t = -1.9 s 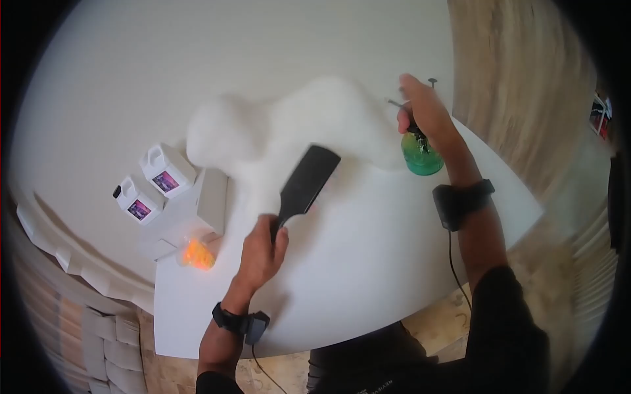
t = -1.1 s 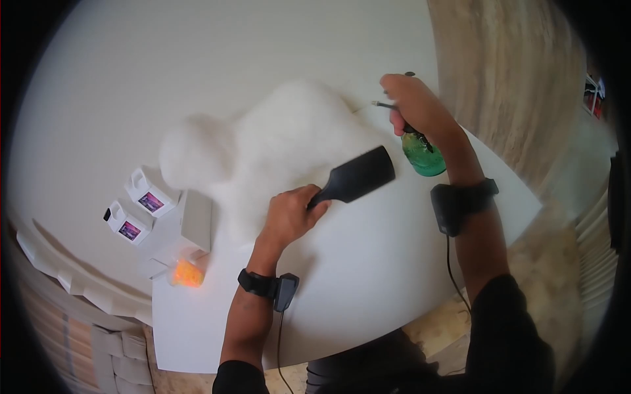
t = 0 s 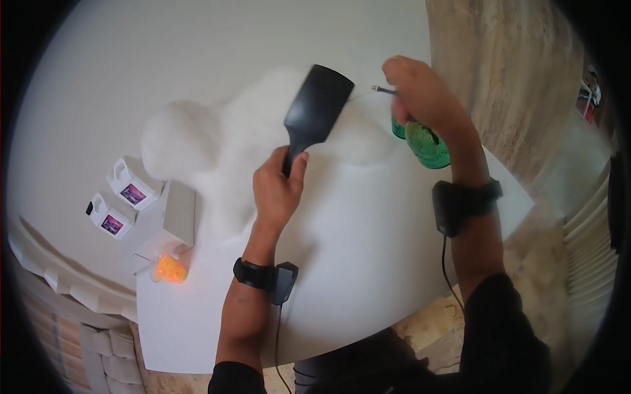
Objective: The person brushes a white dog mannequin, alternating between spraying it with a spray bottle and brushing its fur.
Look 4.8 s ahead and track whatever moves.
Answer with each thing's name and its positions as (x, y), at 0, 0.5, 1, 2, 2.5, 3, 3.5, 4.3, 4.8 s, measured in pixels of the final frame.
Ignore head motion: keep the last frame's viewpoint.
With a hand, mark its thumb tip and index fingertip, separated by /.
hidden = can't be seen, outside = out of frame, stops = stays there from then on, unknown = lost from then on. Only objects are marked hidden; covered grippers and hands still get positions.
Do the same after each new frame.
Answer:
black paddle hairbrush: (317, 110) (359, 179) (334, 144) (348, 154) (325, 110) (357, 156) (297, 102) (329, 117) (356, 153)
green glass spray bottle: (427, 142) (423, 148) (443, 153) (423, 148) (430, 148) (427, 149) (429, 151) (430, 150) (416, 147)
left hand: (303, 154)/(294, 152) (325, 202)/(319, 188) (307, 175)/(296, 167) (324, 184)/(315, 178) (308, 156)/(296, 150) (335, 186)/(325, 178) (290, 150)/(281, 149) (319, 164)/(310, 167) (333, 187)/(322, 183)
right hand: (391, 68)/(399, 91) (383, 83)/(391, 99) (394, 96)/(404, 113) (364, 77)/(382, 106) (371, 73)/(389, 101) (368, 84)/(375, 95) (368, 86)/(390, 108) (372, 74)/(388, 99) (370, 74)/(377, 83)

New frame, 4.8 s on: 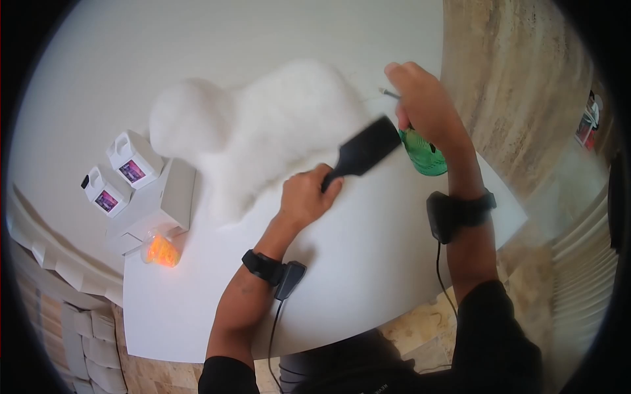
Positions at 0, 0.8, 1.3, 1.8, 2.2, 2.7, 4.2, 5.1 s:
black paddle hairbrush: (364, 151) (370, 169) (314, 108) (304, 108) (301, 110) (256, 100) (292, 184) (236, 144)
green glass spray bottle: (425, 150) (426, 154) (424, 153) (422, 150) (395, 174) (390, 171) (369, 154) (362, 165)
left hand: (339, 181)/(328, 176) (337, 193)/(330, 185) (304, 151)/(294, 153) (292, 156)/(284, 158) (278, 150)/(271, 148) (256, 149)/(249, 154) (264, 210)/(252, 202) (227, 185)/(215, 179)
right hand: (392, 78)/(395, 88) (386, 89)/(391, 106) (383, 84)/(388, 101) (388, 85)/(387, 94) (364, 113)/(371, 127) (379, 94)/(378, 115) (340, 82)/(338, 106) (322, 98)/(335, 125)

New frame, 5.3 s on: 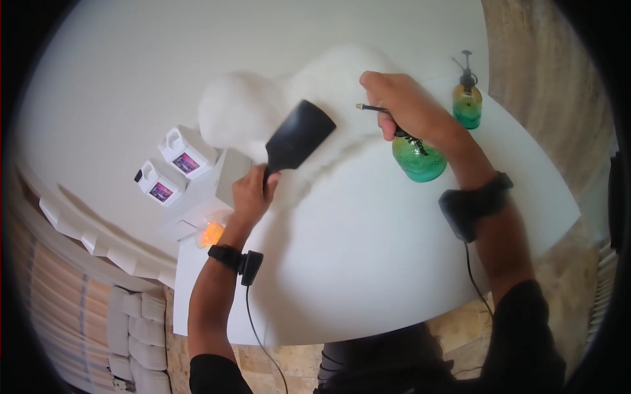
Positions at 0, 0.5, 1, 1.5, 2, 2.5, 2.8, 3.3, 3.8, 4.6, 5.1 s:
black paddle hairbrush: (297, 139) (300, 145) (308, 164) (283, 120) (330, 183) (252, 110) (313, 154) (195, 106) (234, 115) (297, 142) (317, 154)
green glass spray bottle: (417, 154) (433, 155) (433, 148) (432, 157) (432, 151) (437, 152) (433, 149) (437, 162) (430, 151) (425, 149) (423, 149)
left hand: (276, 172)/(264, 166) (279, 182)/(267, 175) (287, 194)/(274, 185) (269, 162)/(256, 156) (301, 205)/(291, 194) (244, 155)/(233, 152) (290, 191)/(277, 182) (205, 147)/(206, 154) (234, 157)/(226, 159) (282, 185)/(271, 178) (299, 193)/(286, 185)
right hand: (368, 80)/(385, 108) (374, 99)/(393, 113) (377, 84)/(396, 102) (375, 94)/(392, 113) (375, 86)/(394, 108) (380, 87)/(405, 108) (372, 79)/(397, 107) (380, 98)/(404, 112) (368, 88)/(396, 104) (363, 88)/(386, 105) (361, 85)/(382, 101)

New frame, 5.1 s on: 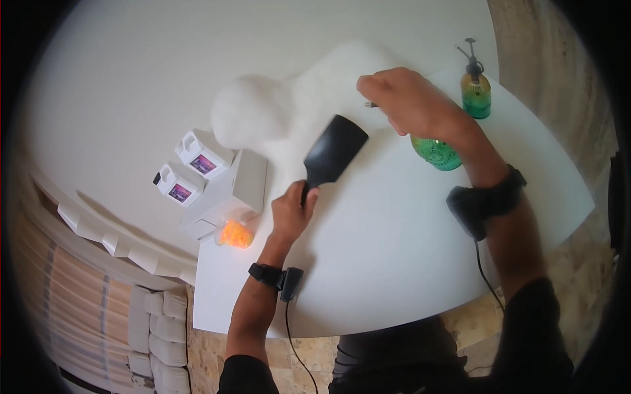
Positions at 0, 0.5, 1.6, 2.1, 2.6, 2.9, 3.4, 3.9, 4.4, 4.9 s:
black paddle hairbrush: (333, 152) (309, 134) (306, 147) (317, 145) (317, 149) (355, 165) (322, 147) (335, 155) (362, 178) (311, 148)
left hand: (318, 190)/(305, 183) (303, 178)/(294, 175) (314, 178)/(312, 179) (316, 177)/(316, 195) (307, 178)/(312, 198) (335, 188)/(325, 202) (313, 176)/(315, 197) (319, 184)/(318, 199) (338, 196)/(327, 205) (303, 177)/(305, 196)
right hand: (372, 87)/(394, 100) (368, 91)/(391, 104) (391, 85)/(406, 92) (386, 93)/(399, 97) (386, 98)/(400, 106) (388, 92)/(399, 105) (381, 89)/(394, 103) (380, 100)/(401, 115) (380, 103)/(401, 119) (379, 106)/(399, 120)

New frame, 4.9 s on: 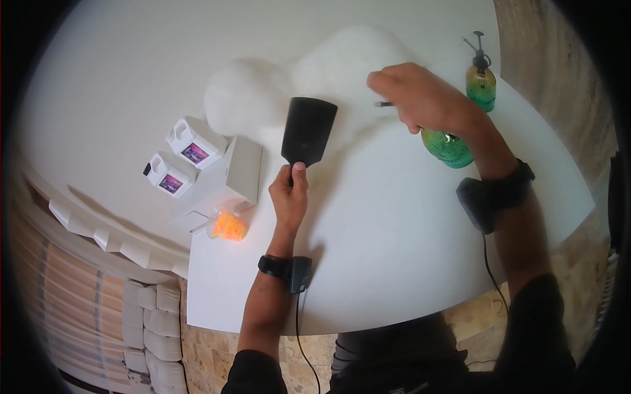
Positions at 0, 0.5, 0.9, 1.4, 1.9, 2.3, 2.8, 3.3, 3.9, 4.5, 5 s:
black paddle hairbrush: (307, 133) (334, 147) (340, 156) (298, 139) (354, 168) (316, 136) (307, 127) (353, 164) (339, 135) (304, 103) (348, 142)
green glass spray bottle: (446, 143) (448, 141) (446, 142) (448, 141) (448, 139) (448, 139) (450, 136) (448, 135) (446, 133) (447, 132) (458, 138)
left hand: (298, 163)/(300, 183) (314, 173)/(309, 190) (318, 179)/(308, 194) (288, 166)/(292, 186) (327, 186)/(320, 200) (302, 163)/(301, 184) (292, 155)/(298, 174) (328, 180)/(318, 198) (318, 160)/(311, 181) (291, 134)/(300, 152) (321, 165)/(316, 182)
right hand: (383, 87)/(403, 103) (388, 82)/(408, 98) (393, 93)/(394, 95) (387, 81)/(408, 99) (388, 80)/(409, 97) (384, 83)/(406, 96) (389, 72)/(411, 92) (393, 74)/(409, 80) (393, 71)/(406, 80) (388, 63)/(407, 78) (390, 74)/(406, 77)

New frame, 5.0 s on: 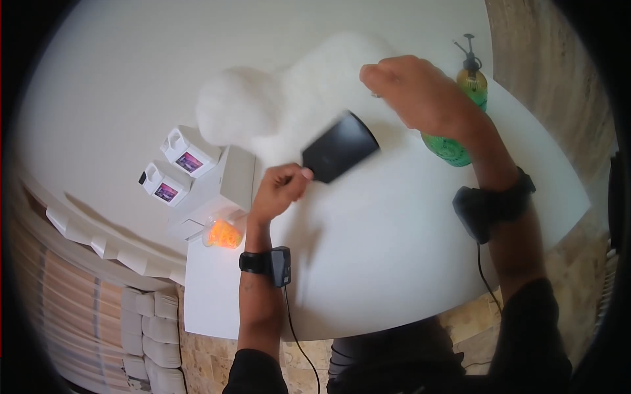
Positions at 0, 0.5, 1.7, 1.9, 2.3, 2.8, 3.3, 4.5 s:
black paddle hairbrush: (338, 149) (346, 155) (322, 128) (285, 106) (353, 150) (286, 100) (331, 137) (300, 118)
left hand: (311, 172)/(307, 190) (317, 171)/(308, 188) (301, 158)/(304, 175) (276, 139)/(285, 157) (330, 173)/(324, 190) (278, 133)/(290, 151) (318, 164)/(317, 188) (290, 149)/(299, 168)
right hand: (377, 82)/(393, 84) (380, 81)/(390, 85) (384, 78)/(394, 80) (385, 79)/(398, 84) (379, 67)/(405, 84) stops

